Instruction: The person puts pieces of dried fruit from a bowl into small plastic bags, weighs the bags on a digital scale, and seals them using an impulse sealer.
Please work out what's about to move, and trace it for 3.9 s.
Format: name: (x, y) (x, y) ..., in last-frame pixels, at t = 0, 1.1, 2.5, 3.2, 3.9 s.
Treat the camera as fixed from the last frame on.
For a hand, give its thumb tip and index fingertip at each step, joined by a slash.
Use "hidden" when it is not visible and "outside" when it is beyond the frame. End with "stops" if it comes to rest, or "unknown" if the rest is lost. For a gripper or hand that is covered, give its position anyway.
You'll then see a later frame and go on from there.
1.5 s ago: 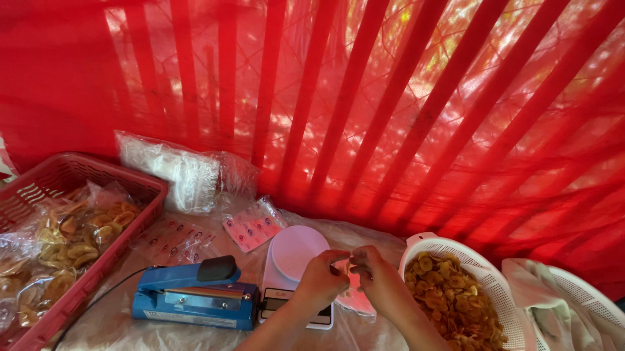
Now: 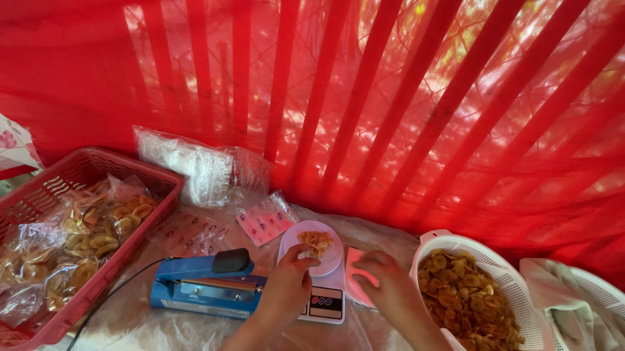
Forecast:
left hand: (303, 274)/(316, 262) (304, 284)/(320, 262) (304, 289)/(315, 266) (295, 290)/(311, 264) (304, 259)/(307, 244)
right hand: (356, 280)/(353, 267) (445, 319)/(446, 290) (338, 293)/(343, 288) (388, 288)/(390, 267) (341, 263)/(340, 253)

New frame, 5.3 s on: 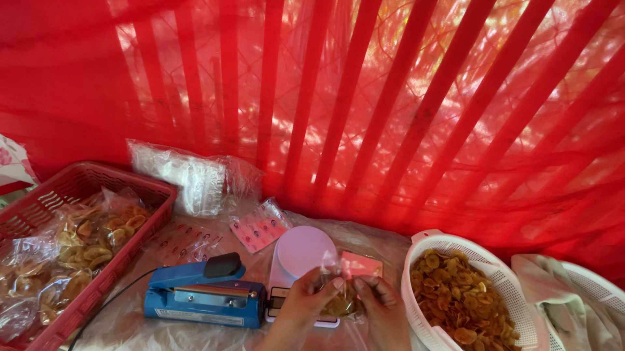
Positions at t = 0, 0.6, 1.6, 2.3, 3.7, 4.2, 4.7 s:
clear bag of dried fruit: (341, 295) (331, 299) (321, 280) (325, 282) (340, 299) (345, 301) (328, 295)
left hand: (337, 276)/(339, 272) (316, 279)/(328, 277) (306, 264)/(315, 263) (306, 261)/(320, 260) (312, 267)/(324, 270) (319, 288)/(325, 281) (308, 275)/(321, 280)
right hand: (361, 284)/(355, 281) (373, 285)/(366, 274) (390, 258)/(383, 257) (378, 267)/(370, 262) (361, 281)/(358, 280) (363, 287)/(360, 286) (366, 295)/(360, 289)

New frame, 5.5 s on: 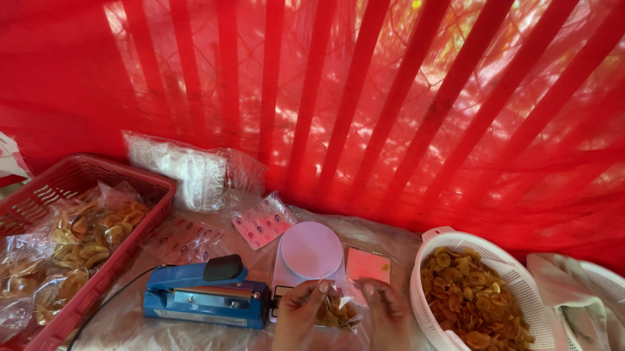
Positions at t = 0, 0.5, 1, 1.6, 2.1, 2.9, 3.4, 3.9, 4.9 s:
clear bag of dried fruit: (338, 307) (338, 311) (322, 309) (259, 298) (209, 290) (205, 290) (213, 285) (211, 267) (212, 264)
left hand: (323, 286)/(331, 286) (318, 286)/(330, 284) (294, 282)/(308, 281) (193, 326)/(196, 307) (196, 319)/(199, 302) (207, 306)/(186, 295) (211, 307)/(183, 294) stops
right hand: (376, 286)/(366, 278) (361, 288)/(351, 282) (347, 278)/(333, 278) (225, 290)/(209, 278) (231, 321)/(209, 310) (235, 319)/(220, 303) (264, 285)/(259, 273) (233, 292)/(224, 271) (231, 291)/(224, 270)

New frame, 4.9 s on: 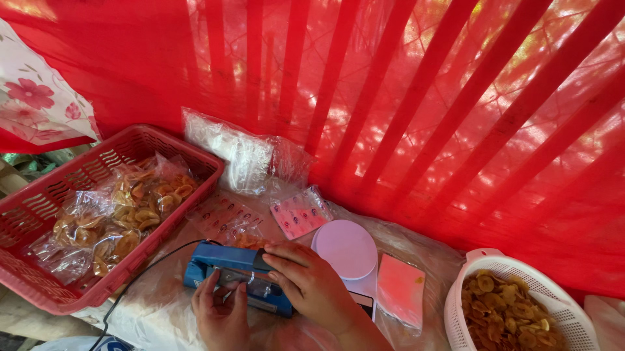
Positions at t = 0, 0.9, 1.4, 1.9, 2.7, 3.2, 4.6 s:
clear bag of dried fruit: (248, 247) (252, 249) (252, 247) (252, 246) (250, 261) (246, 247) (251, 251)
left hand: (242, 287)/(216, 272) (243, 290)/(210, 277) (240, 288)/(229, 275) (242, 284)/(232, 274) (244, 281)/(233, 271) (248, 283)/(230, 273) (244, 282)/(248, 288)
right hand: (269, 276)/(265, 255) (284, 284)/(278, 268) (302, 273)/(280, 268) (302, 271)/(280, 268) (271, 274)/(264, 256) (275, 280)/(264, 260) (293, 286)/(272, 272)

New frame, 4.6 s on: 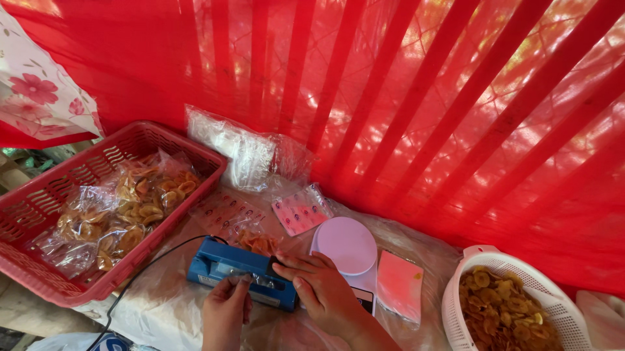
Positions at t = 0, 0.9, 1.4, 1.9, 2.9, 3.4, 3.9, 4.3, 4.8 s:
clear bag of dried fruit: (253, 247) (248, 246) (298, 276) (354, 323) (334, 326) (331, 325) (333, 326) (332, 326) (337, 322)
left hand: (246, 278)/(250, 284) (244, 277)/(247, 284) (307, 280)/(310, 289) (342, 316)/(338, 284) (317, 309)/(327, 311) (311, 304)/(322, 305) (314, 303)/(322, 305) (313, 303)/(320, 303) (323, 308)/(327, 297)
right hand: (296, 281)/(275, 267) (281, 280)/(268, 259) (314, 312)/(328, 258) (354, 329)/(349, 305) (365, 302)/(357, 301) (366, 298)/(356, 298) (369, 297)/(361, 300) (366, 303)/(359, 303) (343, 321)/(339, 301)

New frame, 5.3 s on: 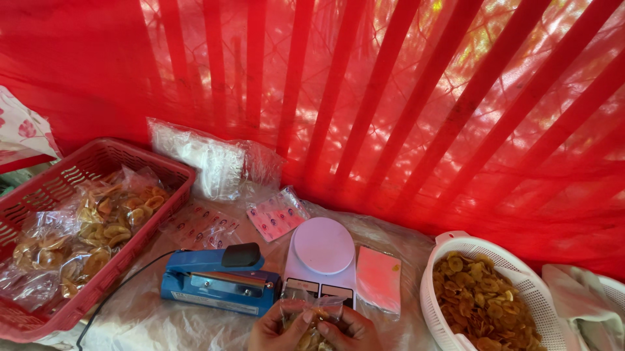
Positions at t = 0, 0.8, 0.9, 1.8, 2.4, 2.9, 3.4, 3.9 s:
clear bag of dried fruit: (313, 325) (100, 195) (127, 212) stops
empty clear plastic bag: hidden hidden hidden (377, 296) (383, 319) (396, 325) (389, 321) (377, 313)
left hand: (308, 314)/(308, 309) (112, 183)/(58, 173) (118, 191)/(59, 177) (364, 309)/(373, 298) (359, 310)/(370, 276) (365, 303)/(374, 302) (364, 303)/(359, 312) (355, 303)/(351, 312)
right hand: (324, 324)/(318, 312) (353, 326)/(347, 315) (367, 322)/(362, 314) (387, 313)/(382, 293) (413, 311)/(405, 304) (435, 304)/(427, 303) (425, 312)/(417, 308) (408, 311)/(402, 301)

